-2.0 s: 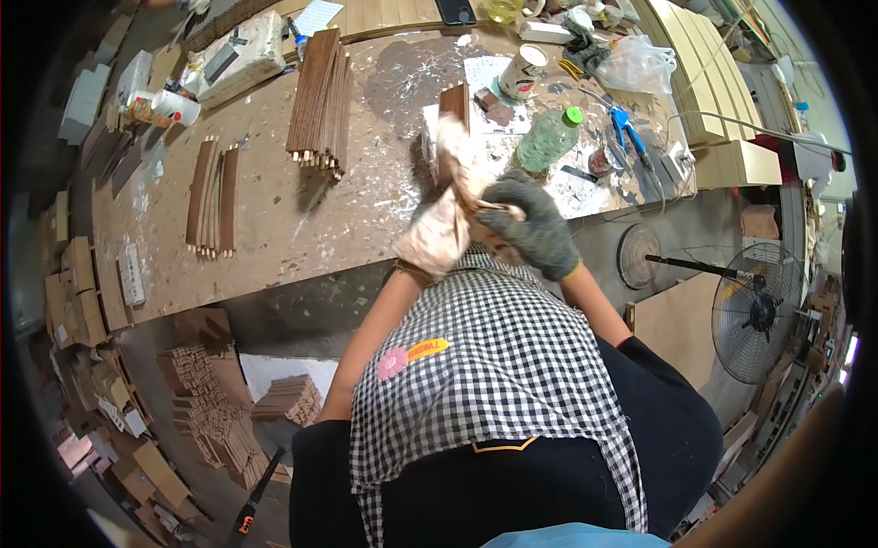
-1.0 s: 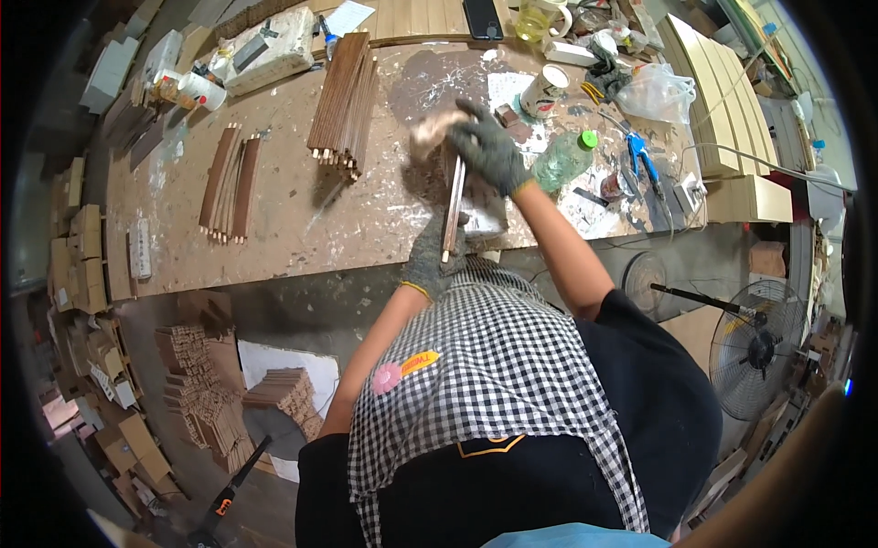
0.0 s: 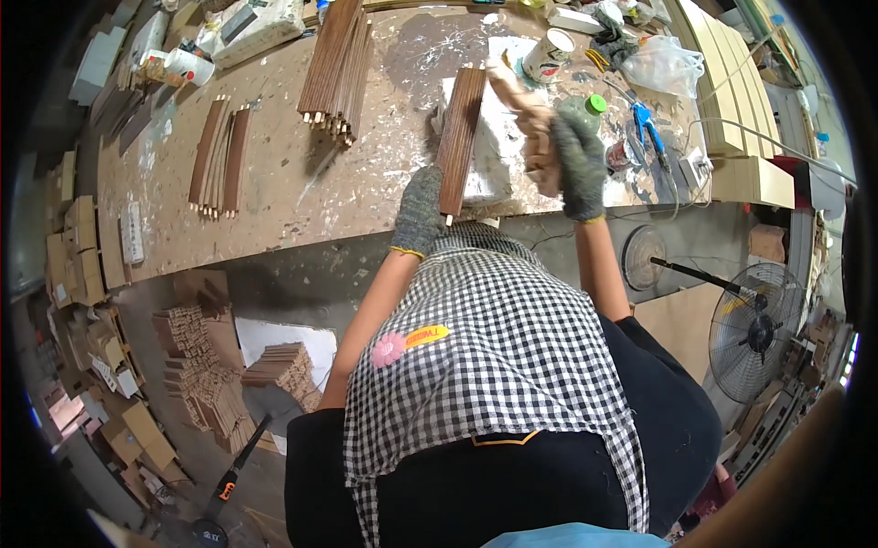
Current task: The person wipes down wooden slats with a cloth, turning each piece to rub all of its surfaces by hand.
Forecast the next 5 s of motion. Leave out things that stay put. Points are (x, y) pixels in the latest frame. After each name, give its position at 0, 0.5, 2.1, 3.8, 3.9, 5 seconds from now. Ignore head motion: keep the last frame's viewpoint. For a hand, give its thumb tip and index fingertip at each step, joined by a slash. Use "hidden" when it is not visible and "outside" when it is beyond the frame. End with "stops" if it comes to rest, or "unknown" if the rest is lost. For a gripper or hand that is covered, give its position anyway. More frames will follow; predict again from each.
brown wooden slat with dowels: (460, 140) (437, 147) (427, 157) stops
stained beige cloth: (532, 126) (479, 141) (484, 166) stops
small brown sanding pad: (518, 85) (518, 85) (518, 85) (386, 175) (367, 209) (369, 199)
left hand: (435, 190)/(436, 169) (426, 179)/(443, 171) (359, 183)/(423, 188) (435, 195)/(441, 168) (436, 201)/(437, 175) (431, 207)/(432, 177)
right hand: (547, 131)/(542, 119) (481, 200)/(482, 179) (599, 93)/(612, 85) (426, 181)/(406, 160) (410, 205)/(382, 184) (411, 194)/(386, 182)

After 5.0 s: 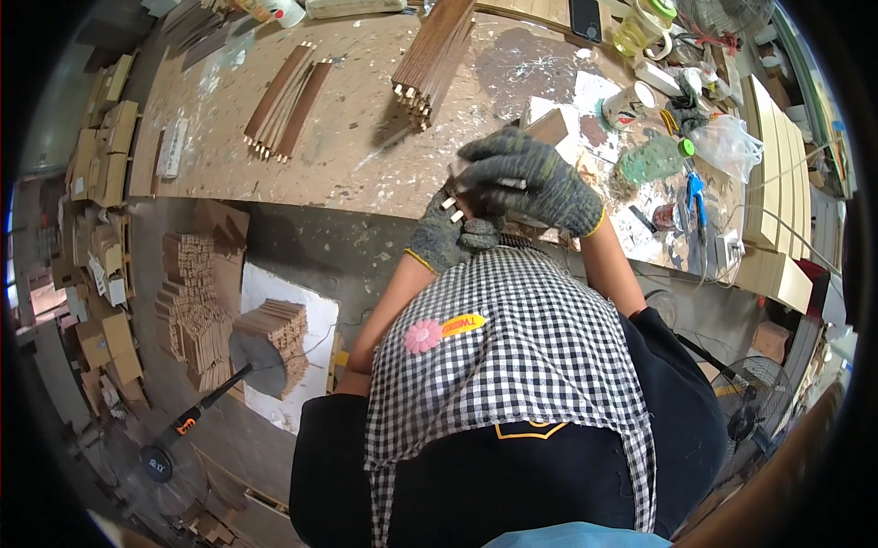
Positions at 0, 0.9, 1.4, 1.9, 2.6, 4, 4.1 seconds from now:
small brown sanding pad: (460, 181) (510, 141) (482, 230) (493, 242) (498, 219) (592, 122) (593, 124)
left hand: (494, 210)/(501, 183) (482, 206)/(495, 186) (463, 181)/(502, 190) (478, 177)/(524, 189) (482, 185)/(509, 185) (490, 192)/(502, 196) (486, 192)/(500, 196)
right hand: (489, 191)/(470, 172) (519, 176)/(518, 151) (504, 258)/(492, 238) (514, 270)/(504, 252) (509, 248)/(508, 226) (603, 127)/(602, 118) (604, 131)/(602, 121)

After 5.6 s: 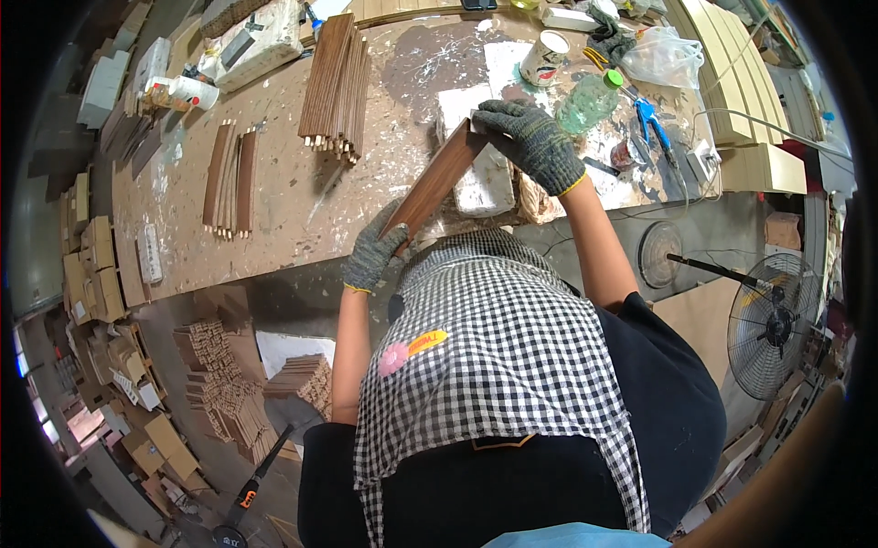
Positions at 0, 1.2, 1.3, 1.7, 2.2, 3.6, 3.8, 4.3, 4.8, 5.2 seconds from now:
small brown sanding pad: (479, 125) (488, 134) (487, 132) (483, 129) (511, 96) (485, 119) (483, 122) (497, 133) stops
right hand: (492, 135)/(478, 120) (500, 147)/(494, 130) (502, 147)/(495, 129) (492, 147)/(490, 123) (518, 106)/(515, 94) (500, 133)/(490, 106) (500, 134)/(485, 111) (510, 140)/(498, 121) (512, 151)/(505, 127) (512, 150)/(502, 126)

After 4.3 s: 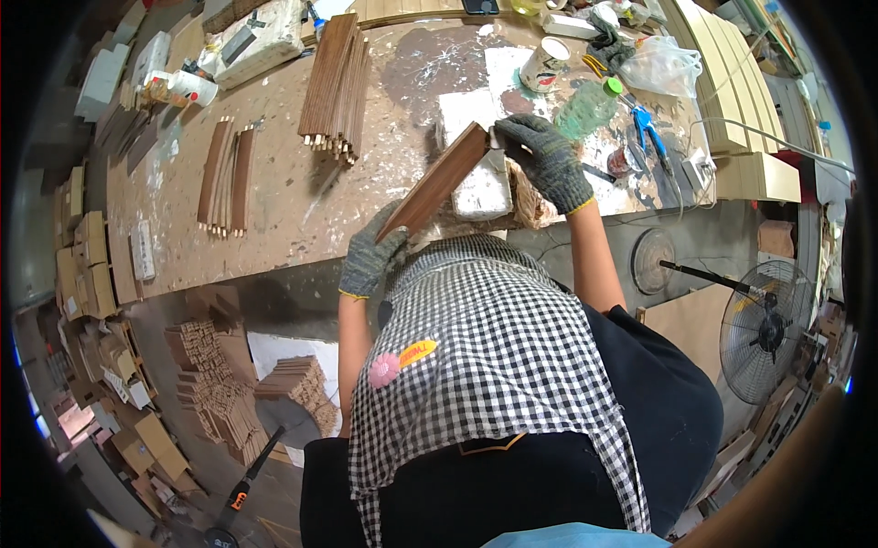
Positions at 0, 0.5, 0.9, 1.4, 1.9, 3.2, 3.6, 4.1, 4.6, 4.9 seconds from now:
brown wooden slat with dowels: (435, 182) (435, 182) (433, 182) (435, 183) (426, 202) (446, 193) (434, 180) (433, 174) (457, 157) (453, 155)
stained beige cloth: (525, 196) (525, 196) (525, 196) (525, 196) (525, 196) (445, 121) (422, 155) (404, 208) (426, 228) (376, 217)
small brown sanding pad: (497, 137) (499, 142) (496, 140) (499, 144) (524, 116) stops
left hand: (405, 231)/(398, 207) (405, 231)/(395, 203) (405, 233)/(397, 208) (406, 232)/(396, 205) (364, 218)/(419, 220) (432, 228)/(442, 220) (366, 218)/(412, 206) (377, 215)/(405, 202) (431, 230)/(431, 214) (435, 217)/(427, 189)
right hand: (509, 145)/(498, 125) (510, 156)/(504, 131) (510, 155)/(501, 130) (508, 154)/(505, 131) (520, 141)/(524, 128) (458, 131)/(461, 108) (449, 145)/(446, 124) (420, 180)/(405, 166) (405, 212)/(408, 203) (387, 213)/(393, 205)

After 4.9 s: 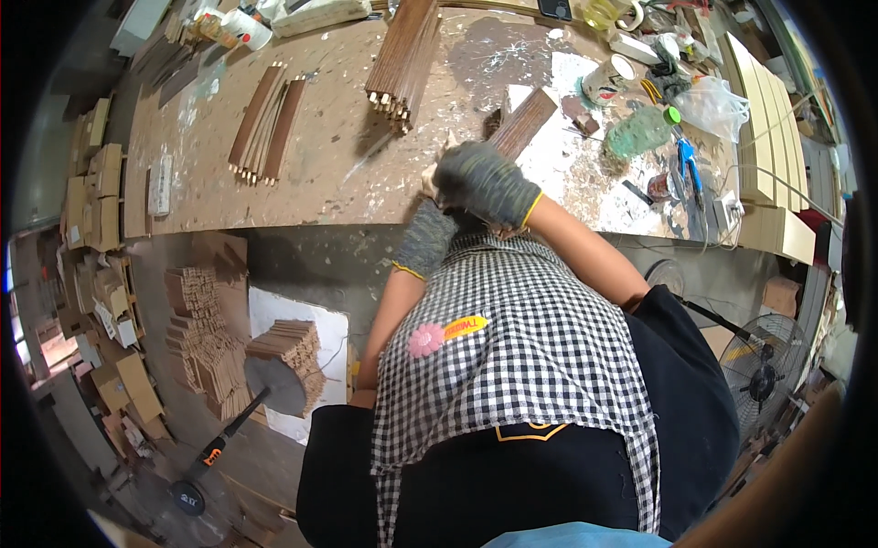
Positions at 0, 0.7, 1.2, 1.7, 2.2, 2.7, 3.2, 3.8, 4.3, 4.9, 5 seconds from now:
brown wooden slat with dowels: (505, 145) (493, 143) (509, 158) (503, 173) (393, 31) (412, 27) (408, 28) (387, 31) stops
stained beige cloth: (450, 185) (466, 222) (507, 134) (564, 112) (501, 185) (499, 189) (502, 185) (497, 187) (502, 188) (515, 181) (536, 180)
left hand: (479, 202)/(476, 174) (436, 185)/(466, 189) (483, 205)/(486, 185) (460, 239)/(458, 206) (391, 89)/(345, 55) (440, 10)/outside (424, 11)/outside (302, 134)/(273, 123) (287, 166)/(270, 152) (294, 161)/(277, 160) (283, 170)/(279, 178)
right hand: (438, 188)/(445, 181) (502, 254)/(495, 255) (515, 188)/(504, 152) (597, 90)/(596, 90) (522, 178)/(527, 176) (521, 181)/(526, 178) (522, 179)/(527, 176) (528, 177)/(531, 178) (537, 174)/(542, 175) (540, 195)/(545, 172) (565, 188)/(571, 164)

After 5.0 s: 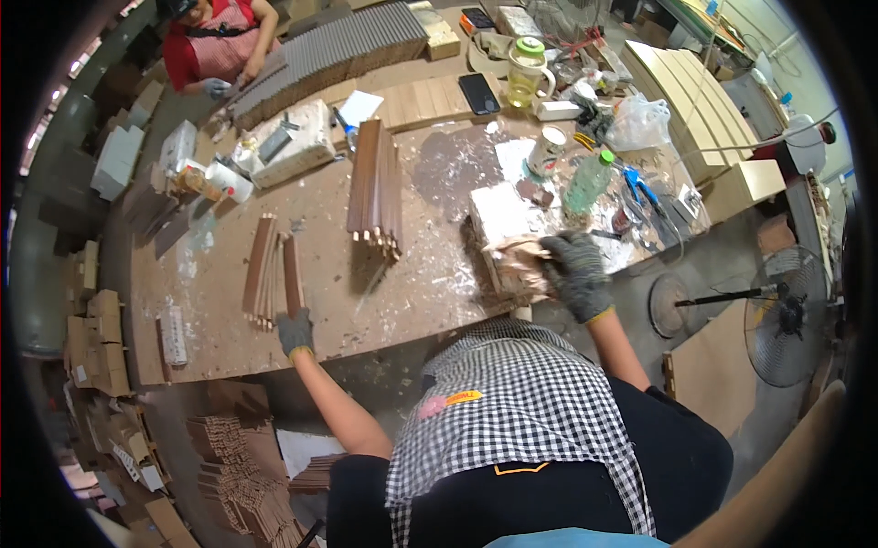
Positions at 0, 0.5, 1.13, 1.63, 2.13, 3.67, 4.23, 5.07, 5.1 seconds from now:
stained beige cloth: (523, 266) (582, 228) (525, 175) (483, 254) (466, 274) (470, 229) (455, 251) (597, 164) (598, 165)
brown wooden slat with dowels: (292, 278) (456, 270) (512, 248) (490, 278) (494, 239) (492, 259) (488, 237) (491, 246) (491, 246)
left hand: (301, 308)/(298, 316) (443, 339)/(425, 309) (502, 305)/(481, 282) (489, 304)/(484, 284) (459, 287)/(466, 278) (488, 300)/(468, 282) (467, 293)/(455, 275) (442, 294)/(467, 288) (437, 292)/(467, 287)
right hand: (548, 263)/(547, 242) (600, 226)/(602, 208) (534, 183)/(533, 178) (496, 259)/(482, 239) (486, 295)/(467, 279) (477, 226)/(477, 217) (474, 255)/(466, 239) (595, 166)/(602, 154) (595, 170)/(602, 156)

